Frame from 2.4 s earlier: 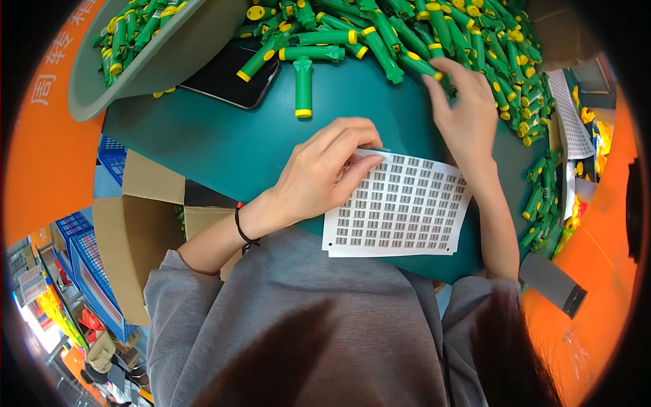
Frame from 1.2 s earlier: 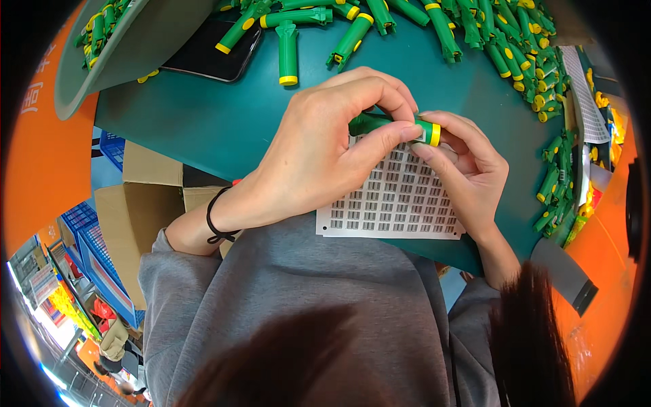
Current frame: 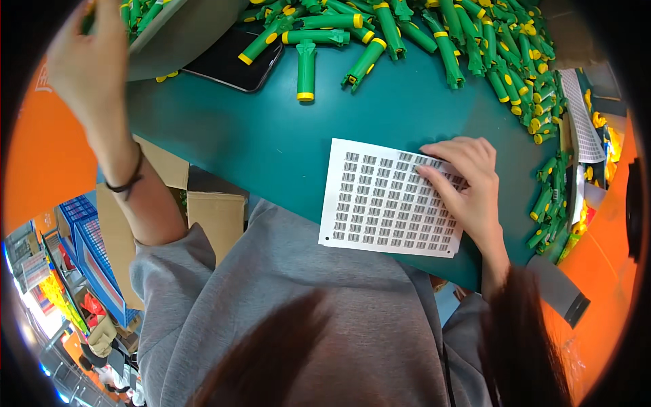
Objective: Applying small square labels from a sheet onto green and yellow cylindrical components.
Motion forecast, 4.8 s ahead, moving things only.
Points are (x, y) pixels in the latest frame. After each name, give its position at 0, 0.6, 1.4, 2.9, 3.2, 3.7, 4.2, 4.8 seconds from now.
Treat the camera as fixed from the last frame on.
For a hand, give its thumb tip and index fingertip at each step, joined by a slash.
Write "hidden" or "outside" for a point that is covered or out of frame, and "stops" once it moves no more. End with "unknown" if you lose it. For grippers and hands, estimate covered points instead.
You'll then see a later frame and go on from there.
white sheet of small square labels: (393, 198) (390, 201) (392, 198) (394, 201) (399, 206) (405, 192) (396, 197) (396, 197)
green cylinder with yellow cap: (364, 63) (364, 63) (422, 150) outside hidden hidden hidden hidden
green cylinder with yellow cap: (449, 59) (449, 59) (449, 59) (449, 59) (449, 59) (451, 63) (444, 65) (430, 144)
small square label: hidden (412, 156) (419, 135) hidden hidden hidden hidden hidden
small square label: hidden hidden hidden hidden (428, 164) (421, 150) (420, 114) (452, 146)
left hand: outside (393, 163)/(398, 153) (403, 146)/(398, 125) outside (403, 171)/(422, 154) (411, 152)/(411, 144) (403, 121)/(406, 111) (434, 144)/(433, 133)
right hand: (429, 168)/(434, 150) (424, 152)/(426, 136) (426, 170)/(430, 138) (442, 181)/(448, 167) (439, 173)/(442, 166) (452, 58)/(459, 40) (443, 71)/(434, 40) (447, 168)/(454, 133)

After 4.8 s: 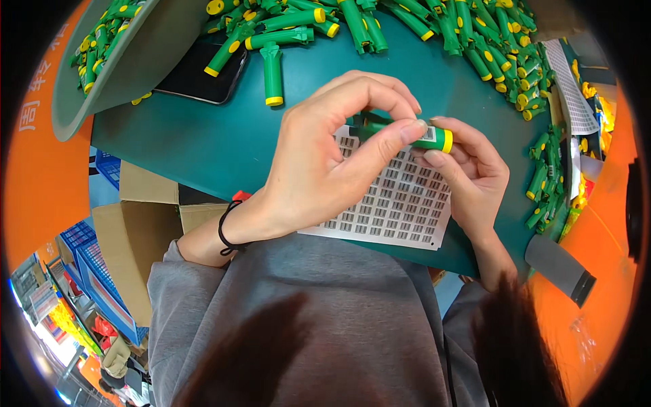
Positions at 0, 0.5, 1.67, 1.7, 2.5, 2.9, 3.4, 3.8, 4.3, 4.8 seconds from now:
green cylinder with yellow cap: (407, 133) (412, 141) (402, 146) (393, 122) hidden hidden hidden hidden hidden hidden
green cylinder with yellow cap: (449, 34) (449, 34) (449, 34) (449, 34) (449, 34) (449, 34) (449, 41) (442, 148) (439, 172) (434, 174)
small square label: (428, 133) (434, 151) hidden hidden hidden hidden hidden hidden hidden hidden
small square label: hidden hidden hidden hidden (414, 145) (412, 149) (417, 128) (457, 154) (458, 178) hidden
left hand: (407, 134)/(406, 121) (411, 148)/(410, 135) (415, 118)/(403, 141) (392, 94)/(386, 113) (396, 151)/(406, 141) (400, 149)/(402, 142) (403, 124)/(400, 114) (434, 145)/(433, 135) (442, 169)/(439, 160) (452, 178)/(434, 181)
right hand: (429, 156)/(433, 118) (430, 165)/(436, 131) (430, 178)/(437, 135) (434, 173)/(440, 132) (436, 157)/(437, 149) (453, 103)/(458, 90) (446, 49)/(447, 22) (456, 167)/(462, 134) (444, 190)/(455, 156) (441, 197)/(451, 160)

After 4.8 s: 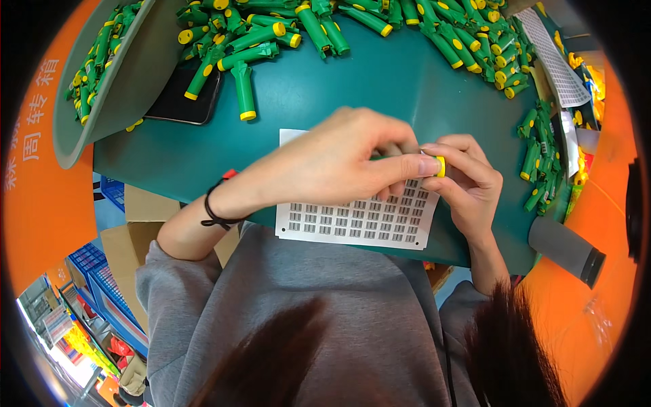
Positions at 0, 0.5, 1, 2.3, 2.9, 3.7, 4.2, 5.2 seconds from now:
green cylinder with yellow cap: (405, 163) (81, 34) hidden hidden hidden hidden hidden hidden
green cylinder with yellow cap: (462, 52) (462, 52) (462, 52) (433, 115) (439, 111) (423, 151) (427, 157) (443, 191)
small square label: hidden hidden (438, 163) (429, 145) (426, 136) (439, 157) (439, 162) hidden
right hand: (420, 187)/(425, 147) (443, 163)/(443, 141) (437, 175)/(440, 143) (455, 130)/(447, 109) (457, 126)/(454, 106) (431, 175)/(447, 145) (433, 178)/(448, 145) (521, 155)/(430, 77)

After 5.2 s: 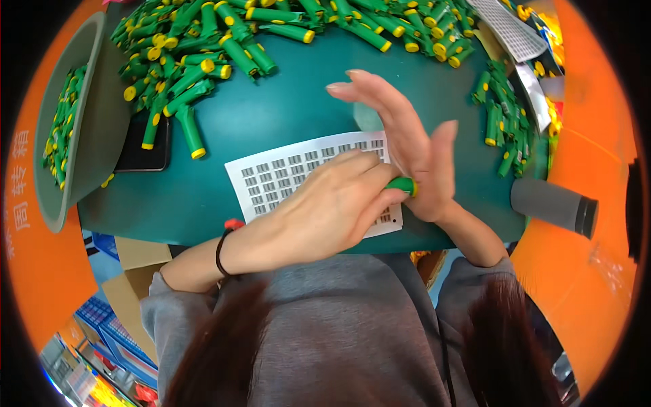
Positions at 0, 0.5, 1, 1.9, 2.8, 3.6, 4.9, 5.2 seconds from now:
white sheet of small square labels: (317, 191) (317, 191) (317, 192) (329, 187) (321, 192) (313, 177) (320, 185) (324, 177)
left hand: (389, 203)/(399, 181) (36, 128)/(37, 113) (250, 181)/(230, 157) (262, 183)/(244, 147) (264, 158)/(266, 150) (273, 163)/(263, 138) (274, 164)/(266, 152) (271, 156)/(263, 135)
right hand: (465, 128)/(358, 72) (420, 135)/(413, 125) (398, 160)/(396, 134) (391, 161)/(388, 127) (392, 145)/(394, 124) (317, 142)/(305, 126) (321, 145)/(318, 134) (313, 150)/(302, 131)

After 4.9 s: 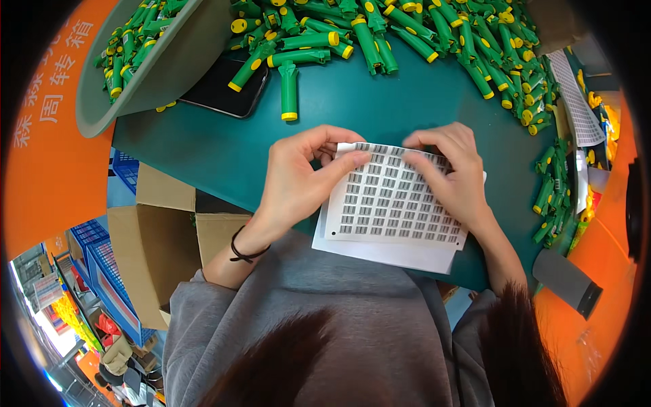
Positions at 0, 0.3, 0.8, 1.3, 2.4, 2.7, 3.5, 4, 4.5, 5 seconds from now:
white sheet of small square labels: (399, 195) (402, 190) (401, 190) (402, 188) (399, 190) (397, 191) (400, 194) (406, 197) (392, 191) (404, 175)
green cylinder with yellow cap: (478, 78) (478, 78) (478, 78) (478, 78) (478, 78) (478, 78) (478, 78) (478, 78) (432, 207) (405, 166)
small square label: hidden hidden hidden hidden hidden hidden hidden hidden (363, 138) (366, 123)
left hand: (364, 160)/(357, 146) (359, 151)/(360, 128) (360, 152)/(362, 133) (360, 148)/(371, 125) (360, 149)/(371, 129) (357, 149)/(368, 128) (356, 148)/(366, 128) (350, 151)/(357, 138) (353, 145)/(356, 130) (360, 123)/(357, 117)
right hand: (409, 159)/(410, 149) (397, 161)/(396, 140) (394, 163)/(391, 139) (405, 164)/(405, 134) (435, 178)/(440, 149) (443, 178)/(450, 152) (460, 185)/(471, 166) (485, 117)/(498, 98) (453, 206)/(458, 183) (427, 180)/(426, 154)

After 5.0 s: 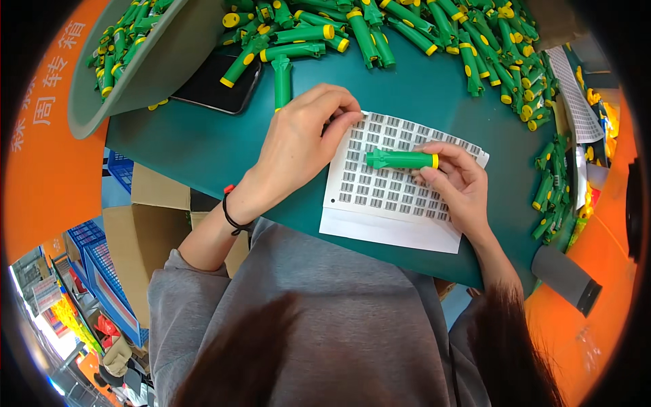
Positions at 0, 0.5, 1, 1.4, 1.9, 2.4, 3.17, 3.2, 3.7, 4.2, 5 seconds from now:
white sheet of small square labels: (401, 169) (411, 172) (411, 172) (411, 172) (411, 172) (395, 176) (415, 175) (415, 175) (415, 175) (415, 175) (411, 178)
green cylinder without cap: (382, 48) (382, 48) (382, 48) (382, 48) (388, 49) (422, 126) (408, 162) (408, 162) (408, 163) (409, 163) (537, 179)
small square label: (361, 116) (424, 169) (423, 166) (421, 177) hidden hidden hidden hidden hidden hidden hidden
small square label: hidden hidden hidden hidden hidden (378, 121) (427, 167) (427, 167) (425, 167) (421, 164) (551, 182)
left hand: (355, 116)/(352, 110) (411, 163)/(408, 157) (412, 162)/(407, 155) (414, 161)/(412, 166) (338, 100)/(344, 78) (372, 128)/(369, 117) (416, 164)/(413, 156) (416, 164)/(412, 156) (413, 164)/(410, 154) (419, 160)/(417, 145) (382, 133)/(389, 111)
right hand: (424, 174)/(423, 148) (422, 184)/(424, 151) (423, 182)/(424, 150) (424, 191)/(430, 153) (387, 60)/(387, 36) (437, 147)/(440, 116) (418, 180)/(423, 149) (418, 180)/(422, 149) (418, 181)/(422, 149) (421, 182)/(425, 151) (545, 187)/(548, 174)

